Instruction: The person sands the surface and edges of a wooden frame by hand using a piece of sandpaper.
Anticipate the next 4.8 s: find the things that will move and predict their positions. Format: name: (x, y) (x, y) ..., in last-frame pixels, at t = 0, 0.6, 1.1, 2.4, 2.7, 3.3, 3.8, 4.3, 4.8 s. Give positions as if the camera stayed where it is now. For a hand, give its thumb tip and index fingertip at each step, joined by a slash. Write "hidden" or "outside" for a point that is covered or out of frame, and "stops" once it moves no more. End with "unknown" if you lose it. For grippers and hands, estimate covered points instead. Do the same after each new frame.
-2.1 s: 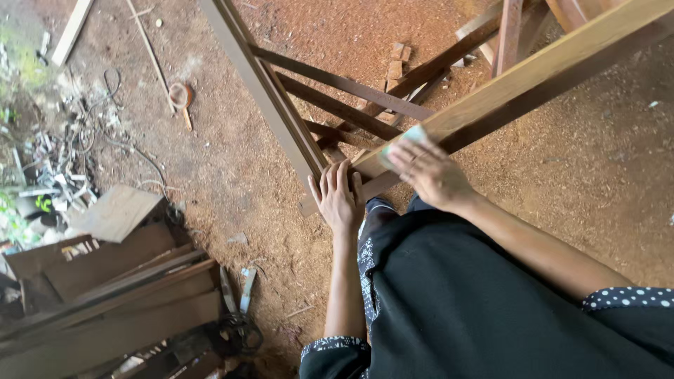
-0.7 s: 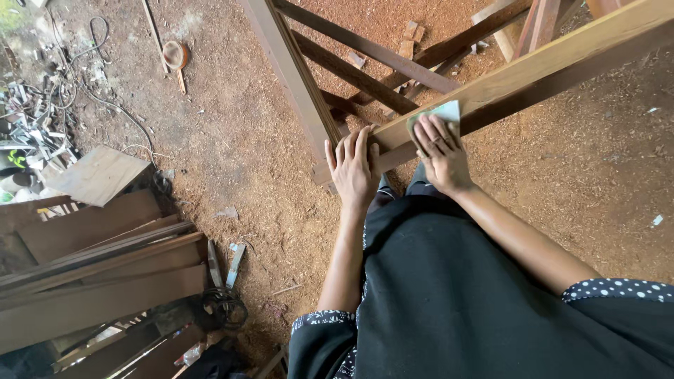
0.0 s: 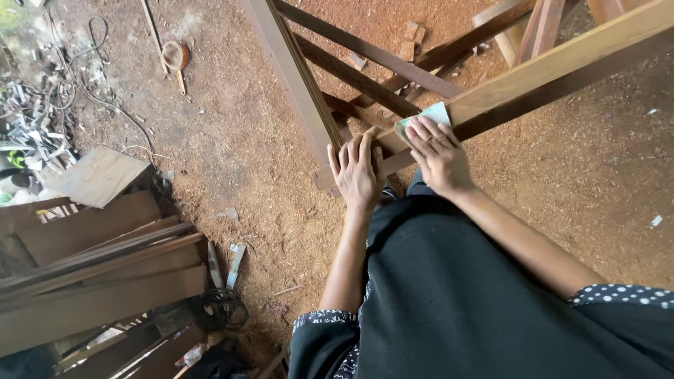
pale green sandpaper sheet: (424, 122) (446, 105) (347, 161) (451, 101) (524, 59) (515, 68) (566, 33) (480, 89) (537, 60)
left hand: (375, 147)/(368, 129) (361, 158)/(352, 139) (318, 170)/(311, 146) (419, 126)/(408, 110) (441, 108)/(428, 101) (440, 108)/(430, 103) (440, 105)/(426, 100) (446, 107)/(429, 95) (446, 105)/(433, 98)
right hand: (413, 149)/(410, 132) (430, 118)/(424, 106) (364, 180)/(338, 168) (449, 129)/(442, 108) (497, 91)/(499, 69) (506, 97)/(501, 74) (535, 62)/(525, 41) (486, 115)/(480, 96) (523, 88)/(520, 65)

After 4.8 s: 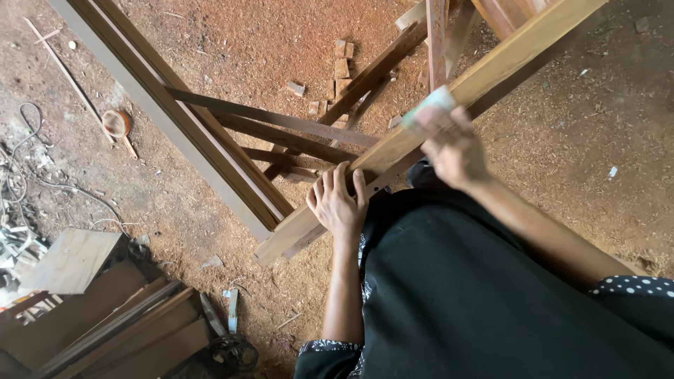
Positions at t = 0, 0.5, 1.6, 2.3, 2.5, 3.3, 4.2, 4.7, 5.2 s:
pale green sandpaper sheet: (430, 109) (469, 86) (464, 67) (448, 90) (424, 119) (445, 127) (506, 56) (470, 86) (463, 89)
left hand: (356, 170)/(345, 163) (365, 169)/(347, 159) (392, 144)/(382, 130) (394, 145)/(385, 131) (394, 149)/(385, 130) (410, 129)/(398, 121) (403, 135)/(393, 126) (410, 137)/(394, 121) (409, 136)/(392, 120)
right hand: (425, 136)/(416, 117) (446, 118)/(437, 105) (456, 88)/(452, 74) (443, 111)/(428, 100) (420, 145)/(413, 126) (453, 147)/(435, 143) (501, 85)/(495, 66) (461, 119)/(455, 100) (456, 116)/(451, 94)

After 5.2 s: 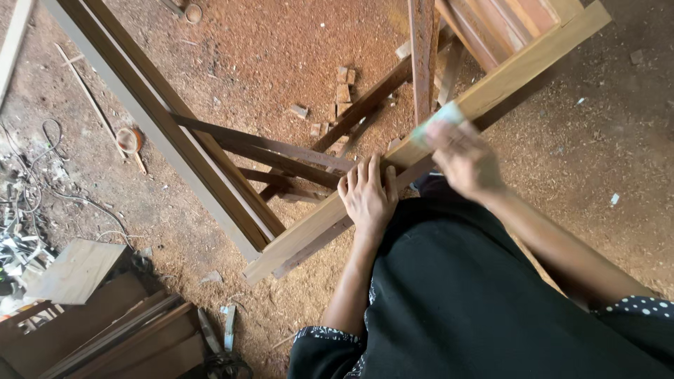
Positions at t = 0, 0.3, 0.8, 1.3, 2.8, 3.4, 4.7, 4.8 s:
pale green sandpaper sheet: (438, 125) (423, 142) (466, 94) (425, 129) (478, 88) (461, 102) (461, 103) (497, 71)
left hand: (389, 167)/(374, 152) (388, 165)/(375, 150) (387, 163)/(375, 152) (386, 162)/(376, 152) (403, 142)/(398, 142) (406, 140)/(402, 137) (404, 139)/(400, 138) (402, 140)/(398, 141)
right hand: (433, 150)/(426, 131) (421, 166)/(412, 151) (456, 117)/(453, 100) (422, 152)/(412, 138) (472, 110)/(466, 95) (465, 126)/(453, 110) (465, 123)/(455, 111) (492, 94)/(485, 76)

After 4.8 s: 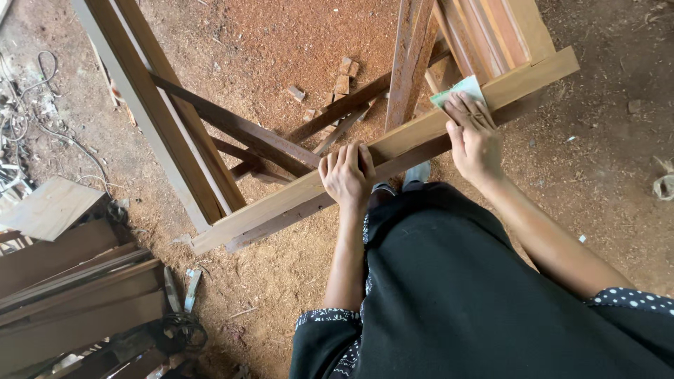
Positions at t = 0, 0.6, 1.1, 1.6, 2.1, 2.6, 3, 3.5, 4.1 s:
pale green sandpaper sheet: (459, 98) (413, 138) (445, 111) (423, 129) (458, 98) (416, 121) (410, 135) (474, 98) (426, 123)
right hand: (452, 119)/(447, 101) (409, 165)/(402, 146) (436, 133)/(434, 116) (417, 155)/(415, 140) (448, 116)/(444, 103) (407, 144)/(403, 131) (415, 150)/(401, 146) (463, 112)/(458, 105) (428, 144)/(417, 144)

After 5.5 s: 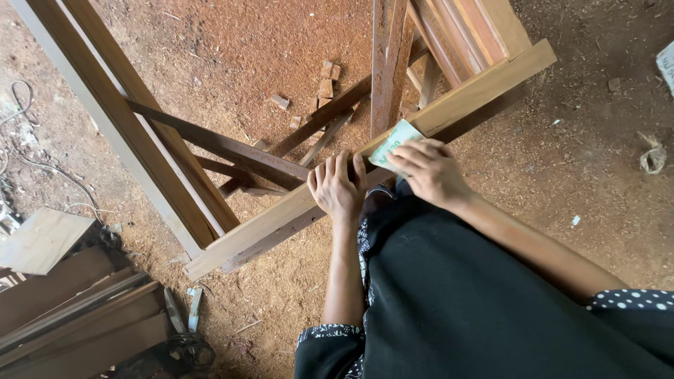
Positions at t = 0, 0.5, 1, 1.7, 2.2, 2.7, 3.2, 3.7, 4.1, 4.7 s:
pale green sandpaper sheet: (396, 145) (416, 128) (423, 126) (432, 123) (468, 94) (538, 50) (481, 73) (460, 99) (512, 67) (510, 37)
left hand: (355, 154)/(346, 150) (355, 156)/(346, 153) (355, 153)/(348, 151) (353, 155)/(347, 154) (357, 158)/(345, 149) (413, 122)/(400, 114) (410, 114)/(399, 119) (410, 117)/(402, 113) (422, 117)/(404, 113) (487, 71)/(465, 63)
right hand: (398, 171)/(392, 161) (412, 152)/(409, 143) (419, 155)/(415, 141) (423, 146)/(419, 137) (463, 115)/(457, 108) (518, 70)/(513, 63) (477, 101)/(466, 92) (467, 117)/(458, 111) (507, 92)/(505, 81) (526, 63)/(514, 56)

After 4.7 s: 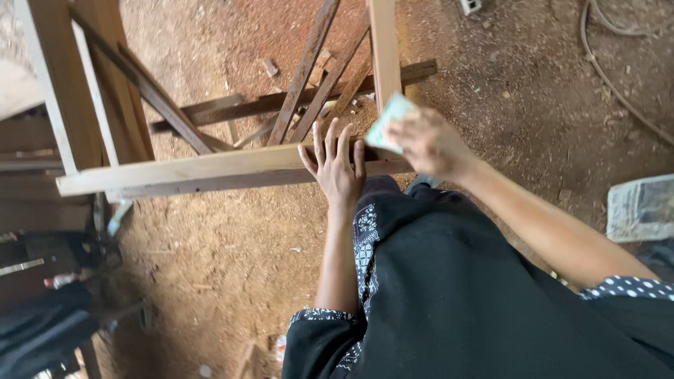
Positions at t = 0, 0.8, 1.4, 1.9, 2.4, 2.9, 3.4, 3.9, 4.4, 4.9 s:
pale green sandpaper sheet: (392, 124) (387, 124) (394, 15) (394, 67) (390, 34) (393, 96) (393, 65) (394, 95) (396, 88) (377, 47)
left hand: (357, 143)/(347, 127) (348, 135)/(344, 130) (395, 117)/(377, 117) (381, 114)/(373, 113) (390, 128)/(378, 124) (390, 132)/(377, 122) (388, 141)/(378, 129) (387, 142)/(376, 131) (390, 141)/(366, 133) (389, 141)/(362, 137)
right hand: (398, 152)/(387, 142) (410, 138)/(396, 136) (414, 46)/(392, 45) (421, 60)/(399, 71) (408, 45)/(395, 42) (411, 97)/(395, 103) (407, 80)/(390, 77) (413, 99)/(393, 107) (419, 88)/(397, 98) (387, 75)/(375, 74)

